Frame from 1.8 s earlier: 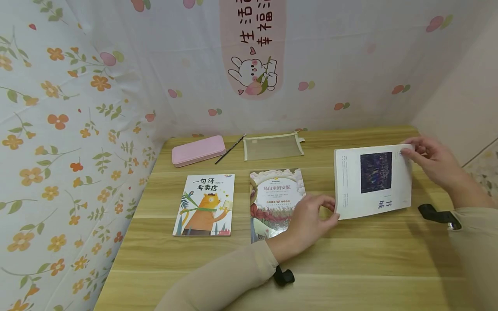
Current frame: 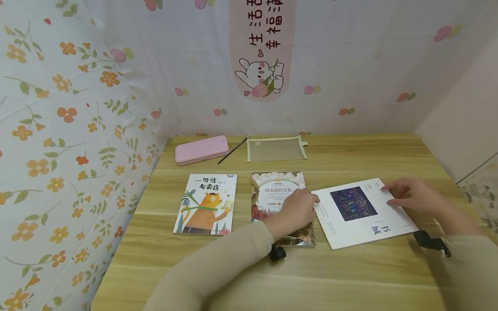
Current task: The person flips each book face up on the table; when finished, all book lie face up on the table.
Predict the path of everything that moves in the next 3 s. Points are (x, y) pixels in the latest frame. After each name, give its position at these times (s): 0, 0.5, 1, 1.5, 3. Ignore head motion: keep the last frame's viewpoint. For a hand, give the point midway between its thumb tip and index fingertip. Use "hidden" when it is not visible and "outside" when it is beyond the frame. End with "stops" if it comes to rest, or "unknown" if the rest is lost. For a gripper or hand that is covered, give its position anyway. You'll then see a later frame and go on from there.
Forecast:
left hand: (319, 208) (317, 201) (319, 201) (319, 202) (337, 235)
right hand: (388, 197) (395, 213) (399, 221) (401, 215) (385, 186)

